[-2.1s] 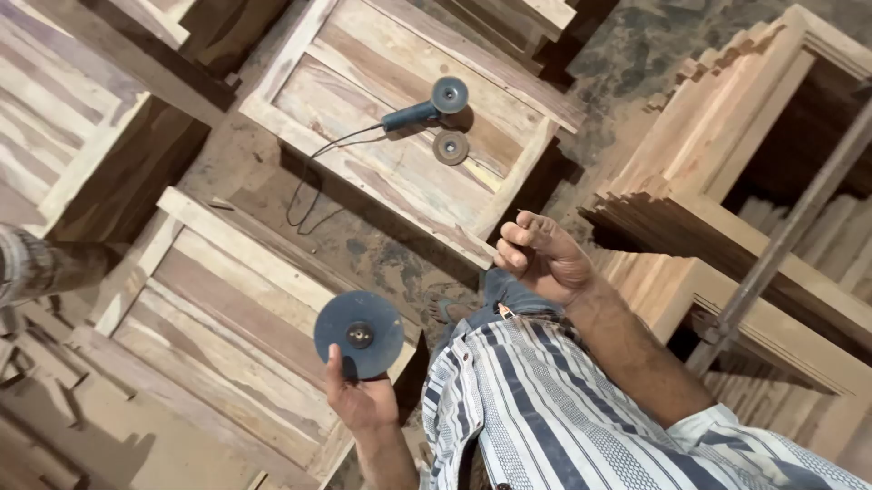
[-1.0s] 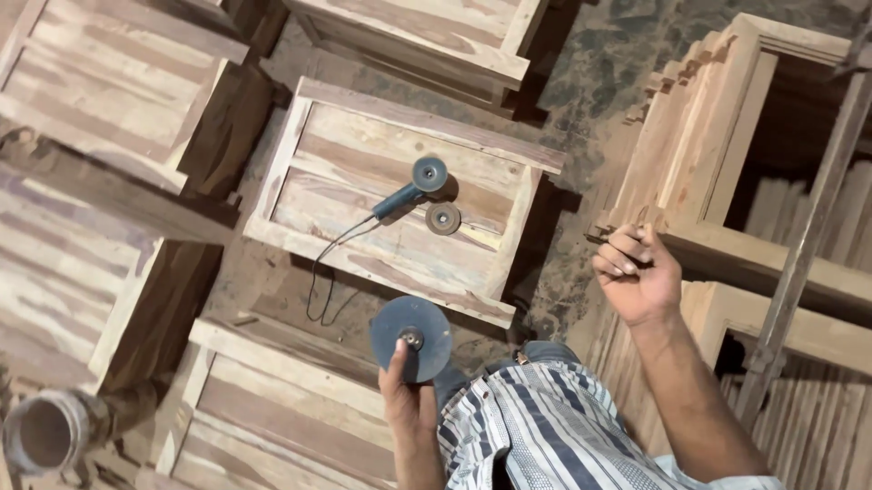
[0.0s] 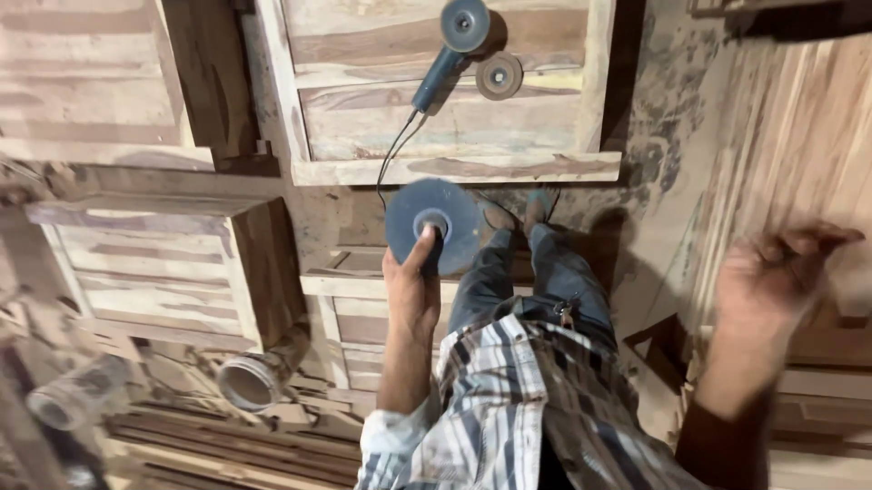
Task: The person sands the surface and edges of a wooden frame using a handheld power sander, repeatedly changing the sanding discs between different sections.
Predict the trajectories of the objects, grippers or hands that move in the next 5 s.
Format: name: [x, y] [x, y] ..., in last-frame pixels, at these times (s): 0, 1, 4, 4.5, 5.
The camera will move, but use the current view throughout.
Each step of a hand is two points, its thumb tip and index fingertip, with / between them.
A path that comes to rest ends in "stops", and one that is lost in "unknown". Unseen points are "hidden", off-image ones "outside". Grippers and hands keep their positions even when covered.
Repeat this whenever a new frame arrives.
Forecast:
blue sanding disc with centre nut: [433, 227] [584, 186] [556, 60] [578, 50] [580, 57]
blue corded angle grinder: [448, 60] hidden [510, 135] stops
left hand: [426, 232]/[418, 215] [584, 187]/[581, 188] [555, 81]/[539, 70] stops
right hand: [844, 237]/[824, 242] [598, 194]/[605, 184] [556, 61]/[570, 42] [579, 52]/[589, 44] [580, 51]/[593, 41]

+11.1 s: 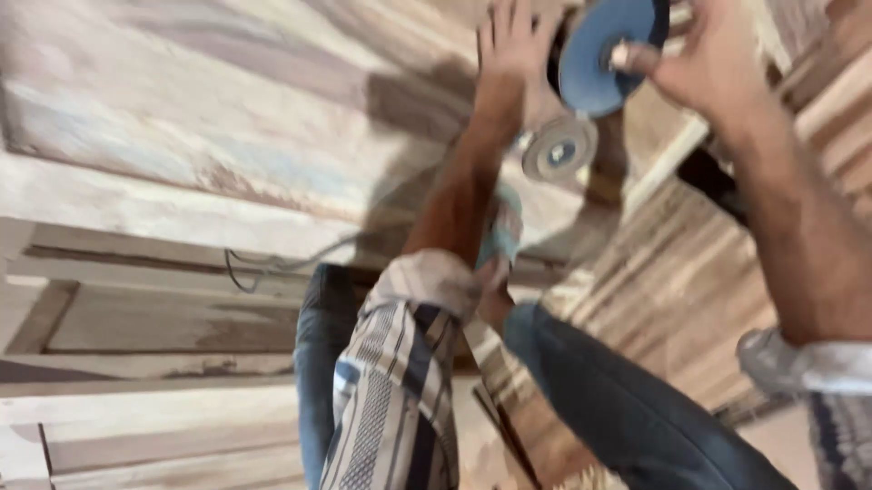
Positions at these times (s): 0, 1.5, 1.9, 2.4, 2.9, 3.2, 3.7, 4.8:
blue sanding disc with centre nut: [613, 54] [644, 35] [659, 60] [620, 133] [621, 123] [621, 125] [633, 129] [675, 31]
blue corded angle grinder: [556, 68] [678, 109] [670, 72] [668, 48] stops
left hand: [589, 89]/outside [612, 155]/[582, 45] [619, 167]/[577, 75] [611, 156]/[548, 102] [616, 140]/[593, 94] [626, 153]/[609, 116] [627, 149]/[634, 108] [665, 18]/outside
right hand: [619, 52]/outside [675, 42]/outside [679, 80]/[725, 40] [661, 145]/[633, 97] [643, 140]/[648, 45] [626, 144]/[635, 92] [621, 143]/[644, 102] [667, 44]/outside

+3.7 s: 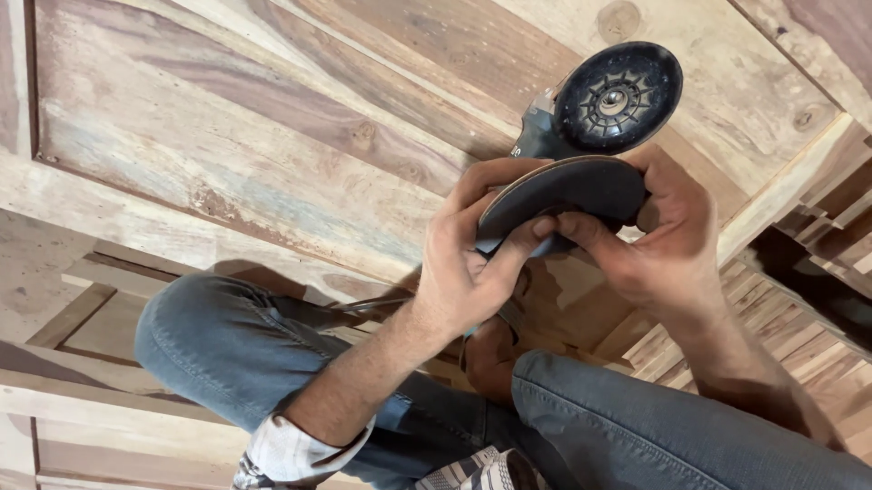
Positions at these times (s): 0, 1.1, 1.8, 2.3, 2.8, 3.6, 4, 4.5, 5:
blue sanding disc with centre nut: [561, 204] [634, 113] [619, 102] [620, 114] [618, 114] [623, 115] [621, 110] [613, 115] [619, 135]
blue corded angle grinder: [542, 136] [542, 136] [501, 193] [501, 192] [534, 188] [542, 182] [533, 182] [519, 227] [499, 221]
left hand: [545, 223]/[551, 184] [619, 101]/[567, 29] [600, 73]/[595, 37] [588, 69]/[605, 41] [583, 70]/[595, 41] [622, 60]/[610, 36] [623, 59]/[604, 38] [590, 89]/[568, 35] [594, 163]/[566, 87]
right hand: [560, 217]/[583, 179] [635, 125]/[696, 53] [624, 105]/[656, 28] [631, 111]/[652, 26] [650, 92]/[651, 44] [664, 100]/[657, 52] [653, 104]/[654, 57] [616, 119]/[606, 35] [630, 136]/[599, 56]

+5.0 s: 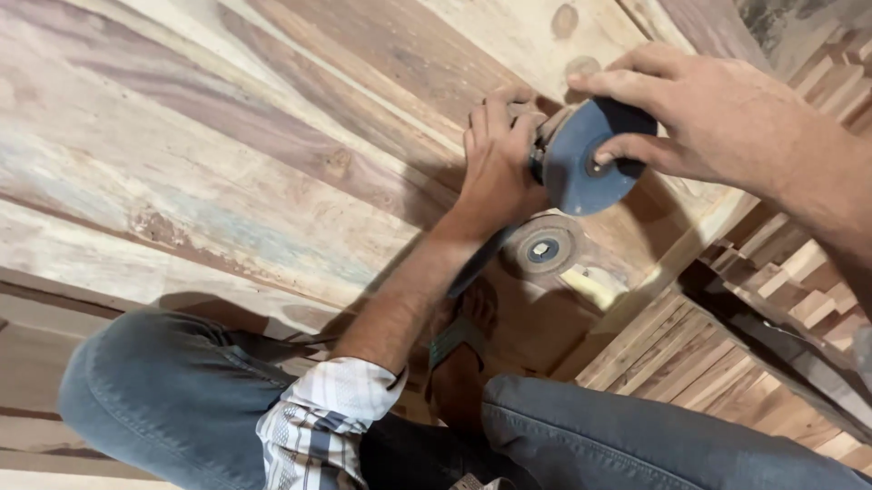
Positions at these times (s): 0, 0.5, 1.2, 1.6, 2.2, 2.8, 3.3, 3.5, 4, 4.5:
blue sanding disc with centre nut: [599, 157] [604, 160] [604, 156] [602, 176] [617, 163] [611, 167] [608, 170] [616, 163] [593, 168] [617, 163]
blue corded angle grinder: [501, 234] [505, 235] [544, 164] [555, 157] [564, 151] [563, 153] [560, 152] [563, 152] [560, 144] [566, 149]
left hand: [572, 181]/[553, 108] [567, 172]/[545, 120] [545, 162]/[541, 135] [548, 176]/[551, 121] [571, 186]/[558, 110] [568, 188]/[553, 118] [576, 183]/[557, 125] [577, 179]/[553, 115] [578, 175]/[563, 113] [576, 181]/[560, 121]
right hand: [610, 159]/[585, 82] [622, 165]/[580, 102] [621, 162]/[621, 101] [650, 163]/[603, 120] [617, 168]/[659, 99] [625, 172]/[629, 116] [624, 165]/[603, 121] [613, 166]/[629, 123] [605, 174]/[599, 128] [605, 183]/[630, 127]

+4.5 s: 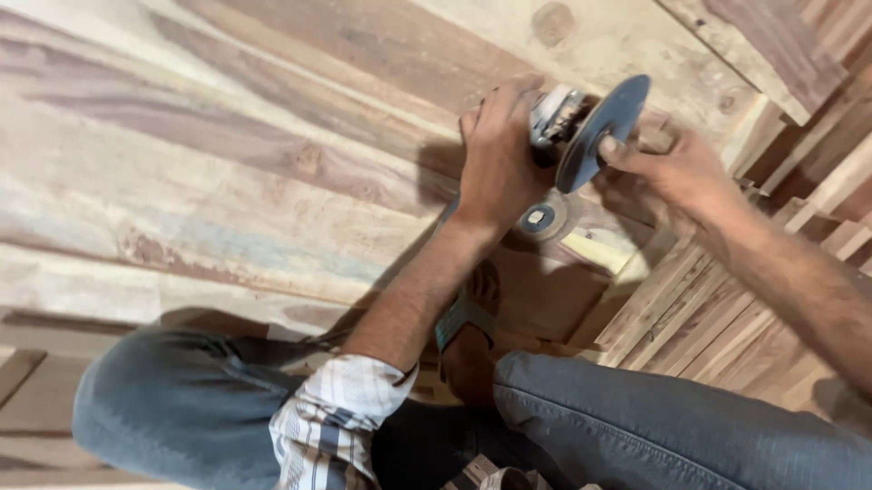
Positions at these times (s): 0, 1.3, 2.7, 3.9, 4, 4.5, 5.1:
blue sanding disc with centre nut: [604, 133] [603, 153] [578, 122] [583, 139] [571, 135] [591, 128] [578, 125]
blue corded angle grinder: [550, 125] [558, 134] [488, 212] [481, 213] [479, 213] [467, 205] [482, 185]
left hand: [566, 157]/[541, 97] [560, 159]/[542, 97] [529, 157]/[517, 94] [531, 157]/[529, 120] [531, 153]/[529, 117] [545, 154]/[514, 102] [553, 148]/[537, 67]
right hand: [593, 156]/[614, 93] [601, 150]/[591, 90] [640, 93]/[616, 120] [658, 115]/[608, 110] [638, 144]/[599, 126] [611, 140]/[618, 56] [544, 150]/[530, 78]

